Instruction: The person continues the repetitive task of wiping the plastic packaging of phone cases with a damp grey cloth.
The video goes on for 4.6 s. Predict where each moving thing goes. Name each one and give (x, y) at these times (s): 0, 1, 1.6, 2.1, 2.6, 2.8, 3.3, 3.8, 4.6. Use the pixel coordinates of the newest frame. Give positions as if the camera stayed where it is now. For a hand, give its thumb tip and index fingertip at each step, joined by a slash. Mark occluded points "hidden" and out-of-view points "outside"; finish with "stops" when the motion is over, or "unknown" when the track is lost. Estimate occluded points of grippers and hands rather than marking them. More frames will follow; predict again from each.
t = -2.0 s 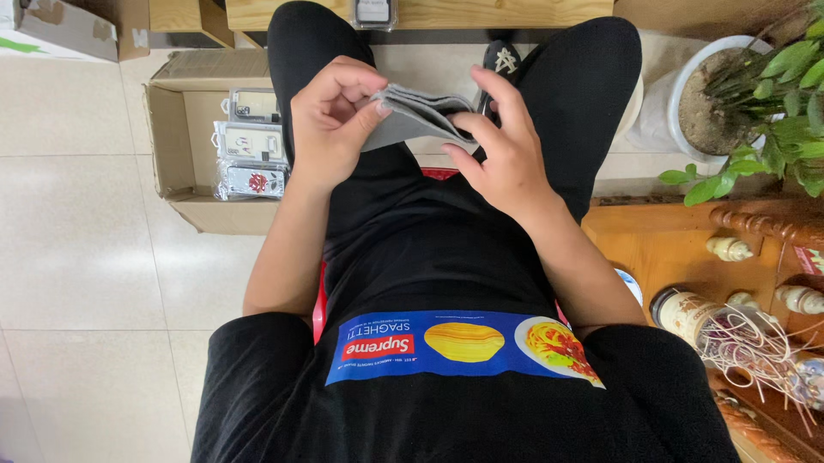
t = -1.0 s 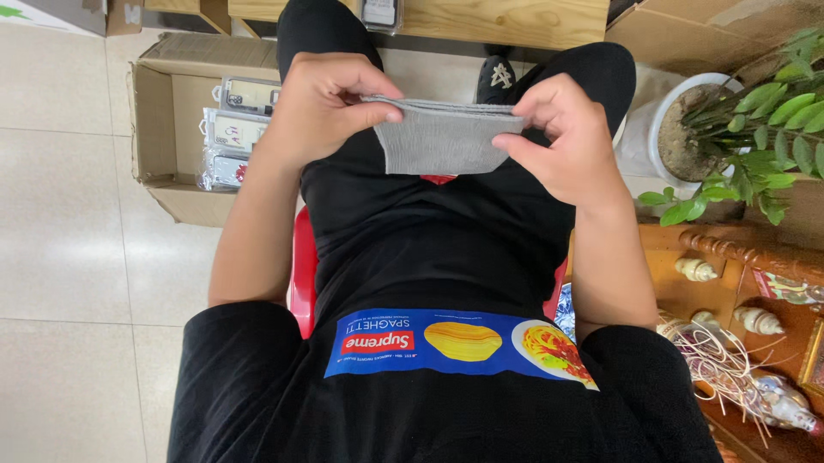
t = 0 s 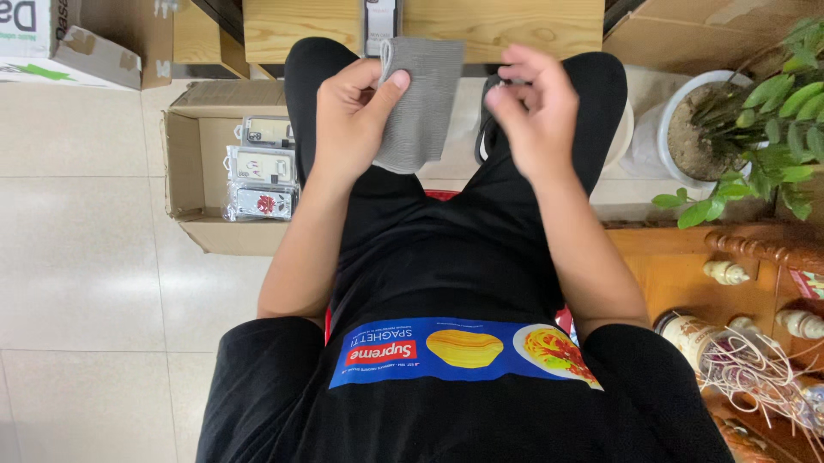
grey cloth: (420, 103) (471, 134) (526, 19) outside outside outside outside outside outside
black-edged A92/A52 phone case in clear bag: (380, 18) (380, 18) (380, 18) outside outside outside outside outside outside
left hand: (405, 79)/(385, 113) (456, 99)/(422, 76) unknown
right hand: (493, 98)/(511, 58) (540, 116)/(471, 94) outside outside outside outside outside outside (412, 33)/outside

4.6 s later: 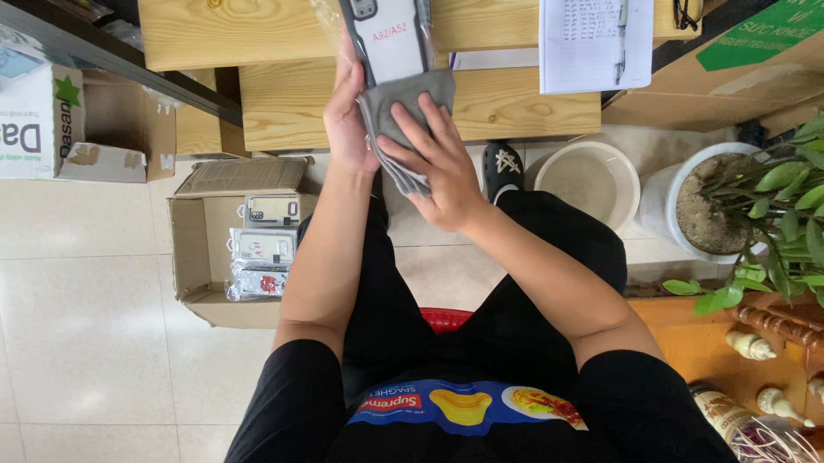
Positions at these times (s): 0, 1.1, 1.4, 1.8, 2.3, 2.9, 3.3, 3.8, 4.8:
grey cloth: (407, 126) (430, 121) (416, 140) (504, 83) (421, 124) (516, 99) (562, 72) (455, 90) (440, 98)
black-edged A92/A52 phone case in clear bag: (391, 46) (423, 59) (394, 54) (465, 102) (414, 66) (422, 54) (405, 71) (428, 58) (420, 69)
left hand: (357, 69)/(354, 23) (389, 89)/(364, 28) (358, 74)/(346, 28) (446, 114)/(437, 54) (378, 87)/(352, 28) (401, 89)/(397, 59) (382, 84)/(389, 49) (424, 118)/(438, 64) (376, 81)/(429, 70)
right hand: (404, 184)/(380, 148) (400, 178)/(382, 131) (416, 190)/(390, 164) (501, 119)/(490, 49) (400, 182)/(382, 140) (545, 95)/(522, 47) (604, 69)/(599, 35) (416, 141)/(411, 91) (418, 152)/(407, 105)

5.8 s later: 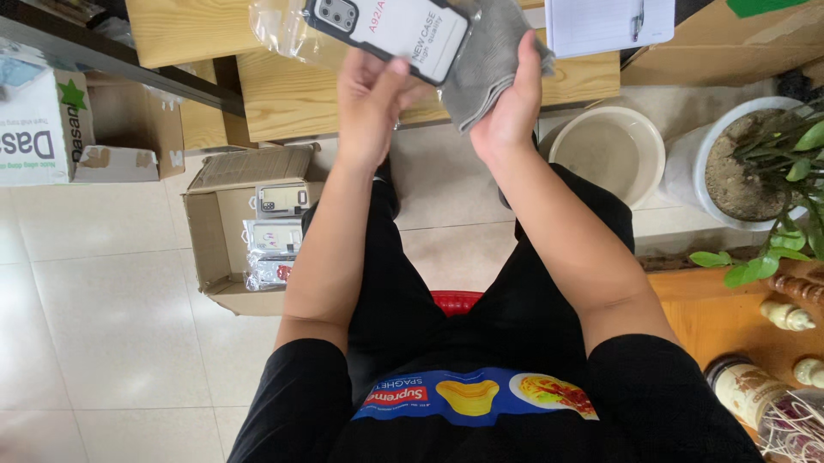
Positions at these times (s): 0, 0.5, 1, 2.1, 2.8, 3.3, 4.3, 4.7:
grey cloth: (492, 62) (518, 56) (486, 62) (523, 43) (483, 49) (544, 17) outside (401, 95)
black-edged A92/A52 phone case in clear bag: (386, 28) (402, 18) (366, 26) (427, 55) (438, 58) (453, 61) (460, 66) (393, 16)
left hand: (407, 68)/(396, 36) (447, 76)/(451, 76) (435, 63)/(432, 39) (447, 134)/(440, 92) (439, 111)/(406, 30) (445, 117)/(425, 28) (439, 106)/(435, 15) (320, 43)/outside
right hand: (533, 40)/(483, 24) (568, 27)/outside (486, 76)/(477, 47) (543, 51)/(519, 22) (475, 80)/(478, 21) (548, 46)/outside (525, 9)/outside (403, 150)/(377, 101)

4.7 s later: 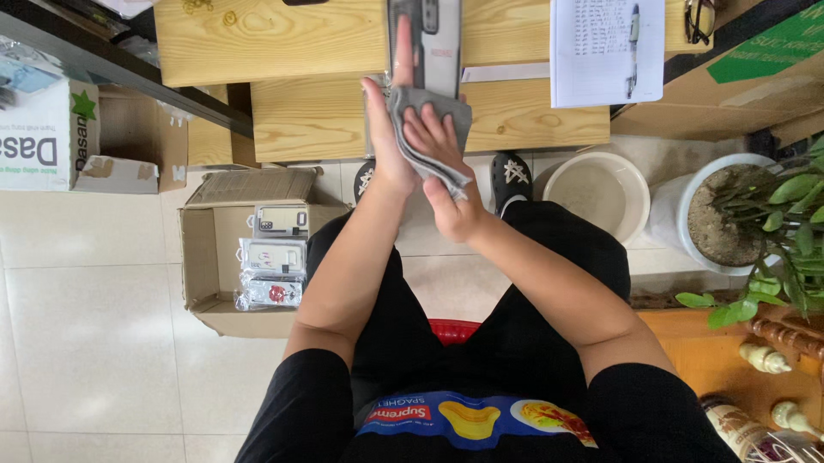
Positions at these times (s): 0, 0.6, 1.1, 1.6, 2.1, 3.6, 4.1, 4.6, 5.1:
grey cloth: (430, 134) (539, 80) (434, 134) (451, 131) (526, 74) (440, 134) (539, 88) (557, 83) (467, 125)
black-edged A92/A52 phone case in clear bag: (427, 64) (500, 148) (493, 96) (501, 116) (480, 136) (498, 100) (498, 137) (477, 97) (530, 88)
left hand: (361, 83)/(410, 25) (519, 230)/(509, 111) (461, 142)/(467, 148) (461, 163)/(471, 152) (446, 174)/(474, 93) (465, 134)/(450, 80) (479, 165)/(489, 114) (439, 118)/(431, 70) (410, 116)/(464, 87)
right hand: (429, 183)/(407, 137) (550, 84)/(546, 38) (442, 217)/(404, 157) (449, 201)/(412, 152) (521, 103)/(511, 60) (458, 190)/(420, 142) (538, 106)/(541, 59) (556, 99)/(556, 59) (444, 176)/(426, 125)

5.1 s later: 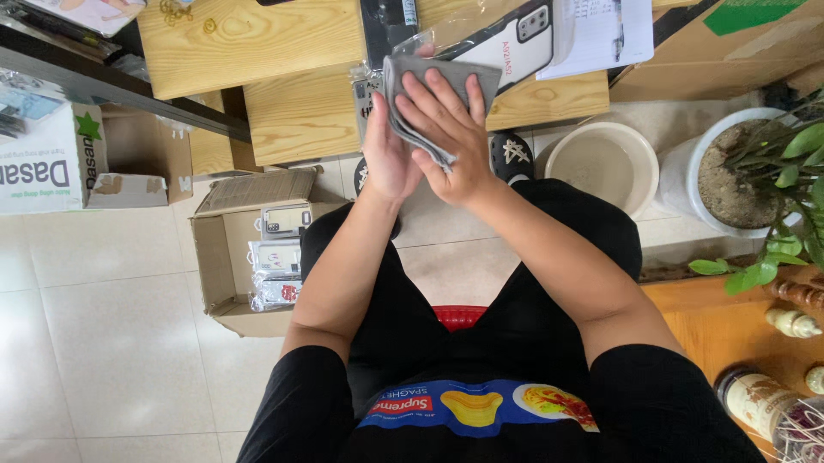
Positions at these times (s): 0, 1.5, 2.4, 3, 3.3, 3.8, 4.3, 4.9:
grey cloth: (438, 100) (464, 74) (457, 91) (532, 76) (471, 71) (454, 66) (453, 75) (452, 76)
black-edged A92/A52 phone case in clear bag: (496, 54) (438, 158) (446, 167) (444, 115) (455, 137) (442, 146) (441, 157) (434, 151)
left hand: (376, 97)/(428, 61) (439, 150)/(454, 97) (442, 129)/(445, 84) (421, 106)/(404, 40) (459, 136)/(466, 67) (457, 120)/(438, 52) (438, 144)/(437, 69) (431, 134)/(416, 59)
right hand: (419, 156)/(397, 106) (458, 114)/(449, 68) (449, 153)/(418, 108) (578, 94)/(550, 67) (472, 121)/(451, 61) (459, 120)/(434, 70) (456, 135)/(422, 97) (468, 119)/(438, 88)

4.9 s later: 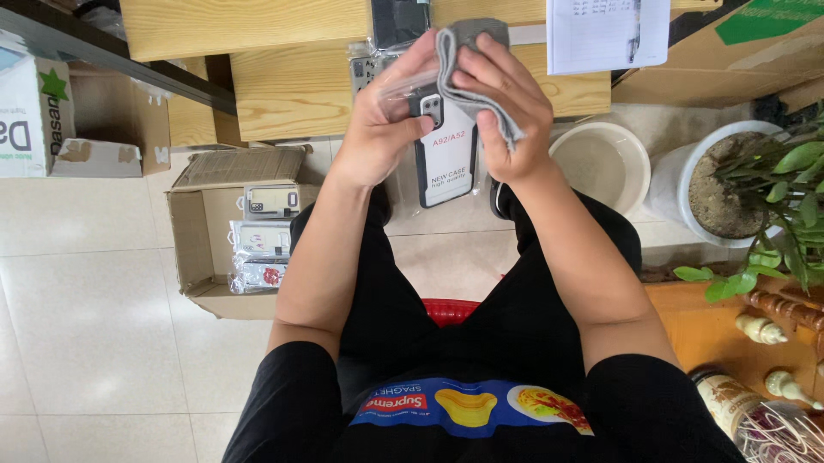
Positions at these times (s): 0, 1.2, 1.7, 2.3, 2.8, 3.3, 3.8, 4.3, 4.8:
grey cloth: (474, 71) (512, 106) (507, 54) (480, 71) (470, 77) (464, 95) (517, 84) (475, 76) (514, 73)
black-edged A92/A52 phone case in clear bag: (445, 148) (442, 128) (472, 143) (450, 155) (453, 155) (449, 170) (438, 136) (447, 161) (464, 146)
left hand: (443, 130)/(435, 48) (438, 113)/(439, 31) (468, 140)/(476, 63) (464, 120)/(460, 55) (452, 134)/(451, 58) (458, 127)/(450, 53) (435, 121)/(421, 36) (461, 121)/(456, 57) (456, 142)/(465, 59)
right hand: (488, 119)/(457, 82) (575, 112)/(502, 67) (497, 67)/(500, 18) (463, 124)/(443, 70) (470, 129)/(440, 92) (464, 148)/(428, 121) (556, 70)/(559, 58) (457, 112)/(456, 63) (521, 59)/(504, 63)

